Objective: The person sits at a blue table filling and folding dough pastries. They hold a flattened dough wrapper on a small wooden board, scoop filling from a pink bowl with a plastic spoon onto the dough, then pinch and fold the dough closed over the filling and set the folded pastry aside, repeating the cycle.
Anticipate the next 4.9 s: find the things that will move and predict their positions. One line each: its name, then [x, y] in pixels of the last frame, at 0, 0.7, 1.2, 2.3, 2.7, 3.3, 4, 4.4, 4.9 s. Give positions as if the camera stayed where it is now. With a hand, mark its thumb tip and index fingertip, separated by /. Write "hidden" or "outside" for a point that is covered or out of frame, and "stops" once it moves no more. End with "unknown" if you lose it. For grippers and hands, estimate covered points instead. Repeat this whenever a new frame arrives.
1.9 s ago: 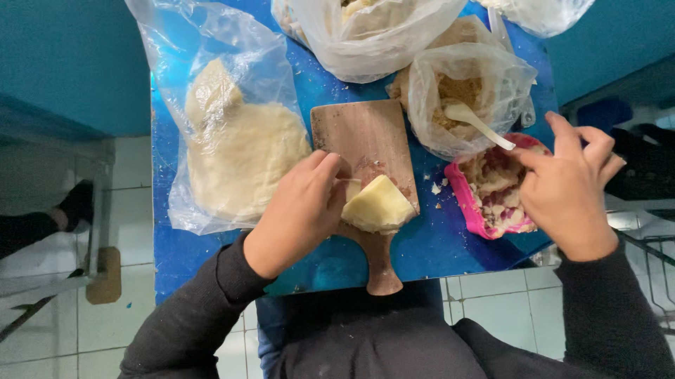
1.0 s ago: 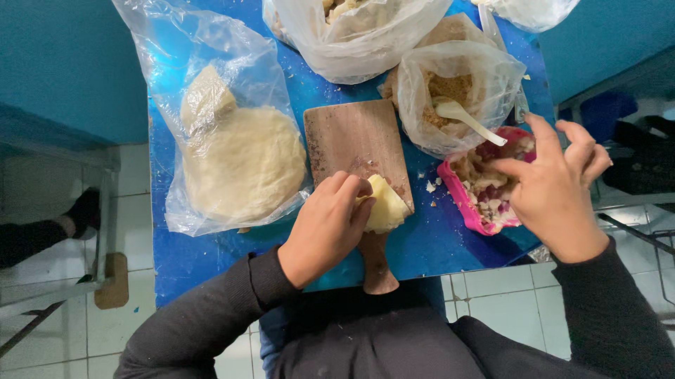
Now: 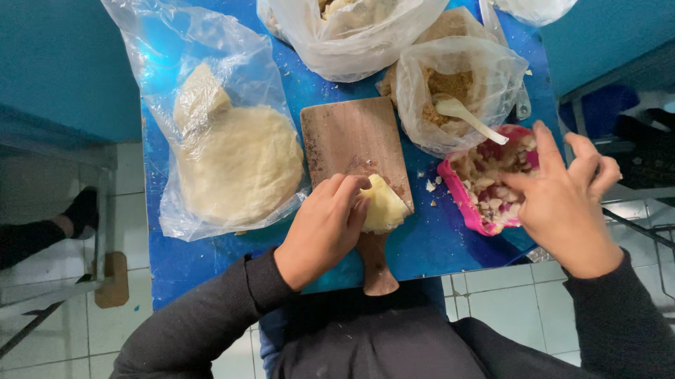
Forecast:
white plastic spoon: [467, 118] [467, 118] [467, 118] [468, 112] [462, 94] [494, 107] [398, 209] [448, 154] [460, 108]
left hand: [366, 204]/[365, 185] [366, 208]/[362, 171] [364, 209]/[361, 179] [361, 204]/[355, 178] [362, 205]/[355, 185] [363, 204]/[358, 182] [356, 205]/[347, 181] [359, 209]/[350, 182] [366, 218]/[357, 187]
right hand: [528, 193]/[509, 184] [451, 210]/[401, 190] [422, 200]/[381, 176] [488, 142]/[490, 124] [462, 97]/[467, 95] [554, 98]/[537, 104] [431, 235]/[424, 226] [477, 192]/[474, 183] [425, 202]/[430, 184]

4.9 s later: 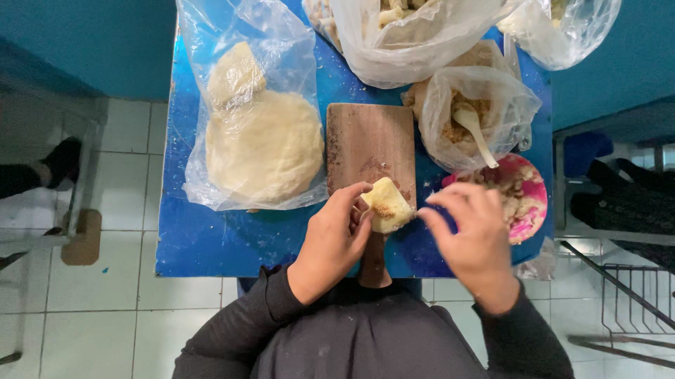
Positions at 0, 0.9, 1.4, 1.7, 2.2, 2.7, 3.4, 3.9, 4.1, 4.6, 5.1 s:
pale dough wrapper: [385, 204] [381, 199] [382, 198] [383, 197] [382, 194] [383, 191] [384, 188] [385, 184] [383, 181] [398, 178] [407, 181]
left hand: [370, 216]/[368, 187] [373, 224]/[382, 205] [375, 237]/[379, 217] [371, 219]/[376, 204] [365, 220]/[376, 210] [359, 216]/[372, 206] [359, 215]/[371, 201] [364, 205]/[373, 192] [369, 196]/[374, 176] [375, 192]/[377, 173] [388, 192]/[385, 173]
right hand: [426, 211]/[434, 195] [394, 220]/[400, 204] [397, 227]/[392, 215] [395, 212]/[400, 211] [392, 214]/[389, 205] [395, 215]/[389, 204] [393, 207]/[391, 196] [400, 208]/[389, 186] [399, 206]/[388, 179] [412, 184]/[411, 166] [419, 184]/[418, 173]

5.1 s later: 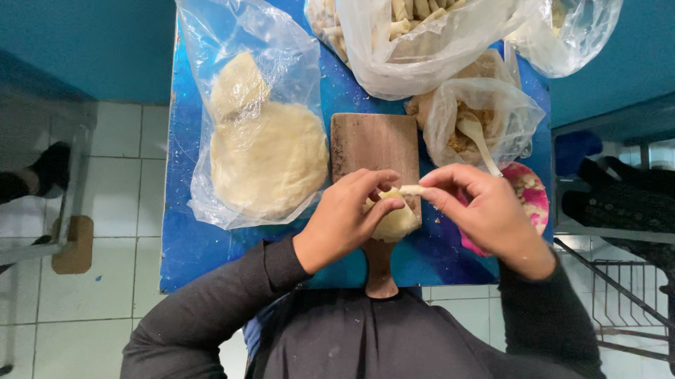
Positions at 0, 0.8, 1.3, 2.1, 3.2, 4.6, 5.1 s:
pale dough wrapper: [393, 216] [393, 215] [395, 217] [389, 201] stops
left hand: [395, 203]/[392, 184] [380, 223]/[375, 200] [380, 221]/[380, 195] [372, 200]/[365, 192] [369, 208]/[364, 200] [374, 205]/[368, 194] [371, 205]/[368, 193]
right hand: [426, 194]/[424, 183] [534, 214]/[520, 195] [511, 217]/[507, 212] [446, 201]/[412, 178] [439, 216]/[407, 181] [428, 209]/[387, 183] [430, 231]/[391, 210]

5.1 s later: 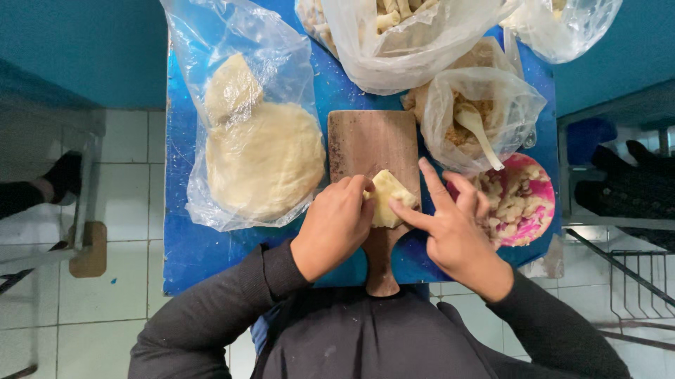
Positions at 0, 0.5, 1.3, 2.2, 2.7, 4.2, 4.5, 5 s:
white plastic spoon: [479, 134] [479, 134] [479, 134] [476, 132] [490, 114] [429, 197] [408, 200] [473, 166]
left hand: [371, 201]/[367, 189] [370, 201]/[367, 189] [371, 200]/[365, 193] [377, 195]/[364, 191] [375, 203]/[370, 186] [363, 204]/[363, 179] [366, 204]/[370, 178] [374, 207]/[380, 176]
right hand: [433, 226]/[391, 206] [443, 203]/[409, 173] [441, 224]/[405, 195] [483, 175]/[492, 146] [507, 112]/[516, 96] [468, 195]/[458, 192] [436, 221]/[435, 213] [526, 176]/[514, 177]

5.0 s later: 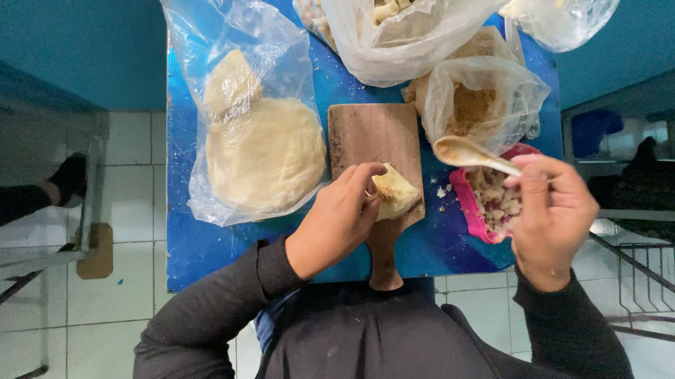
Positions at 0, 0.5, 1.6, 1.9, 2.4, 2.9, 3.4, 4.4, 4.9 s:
white plastic spoon: [477, 157] [484, 121] stops
pale dough wrapper: [392, 191] [395, 193] [391, 192] [389, 186] [387, 183] [386, 179] [385, 184] [386, 177] [385, 173]
left hand: [376, 200]/[382, 168] [381, 196]/[387, 168] [376, 207]/[382, 198] [378, 206]/[382, 199] [378, 205]/[380, 197] [376, 201]/[378, 193] [375, 196]/[373, 191] [370, 201]/[378, 189] [375, 192]/[370, 175]
right hand: [531, 166]/[518, 168] [431, 193]/[438, 181] [422, 209]/[413, 195] [403, 218]/[391, 201] [395, 203]/[400, 195] [394, 202]/[389, 188] [393, 193]/[398, 188] [396, 195]/[393, 187] [402, 192]/[390, 172]

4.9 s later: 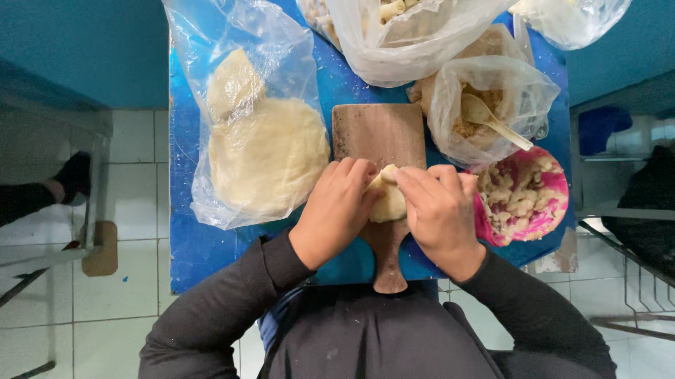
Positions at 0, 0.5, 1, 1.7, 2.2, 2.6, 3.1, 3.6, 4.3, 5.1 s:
white plastic spoon: [491, 120] [491, 120] [491, 120] [491, 120] [491, 120] [491, 120] [491, 122] [493, 122] [416, 194] [478, 126]
pale dough wrapper: [389, 174] [549, 88] hidden hidden hidden hidden hidden hidden hidden hidden
pale dough wrapper: [388, 202] [388, 202] [388, 202] [400, 195] [394, 194] [394, 196] [403, 197] [400, 197] [398, 195] [404, 196]
left hand: [379, 193]/[375, 175] [379, 197]/[369, 191] [380, 200]/[377, 195] [383, 194]/[377, 180] [382, 196]/[371, 173] [380, 196]/[370, 173] [390, 206]/[377, 178] [379, 208]/[380, 176] [373, 198]/[373, 161] [386, 197]/[389, 165]
right hand: [407, 192]/[395, 173] [542, 105]/[574, 98] [569, 177]/[535, 167] [540, 199]/[506, 195] [434, 189]/[400, 162] [433, 192]/[392, 163] [516, 143]/[541, 126] [520, 124]/[514, 119] [460, 223]/[447, 207] [477, 178]/[476, 164]

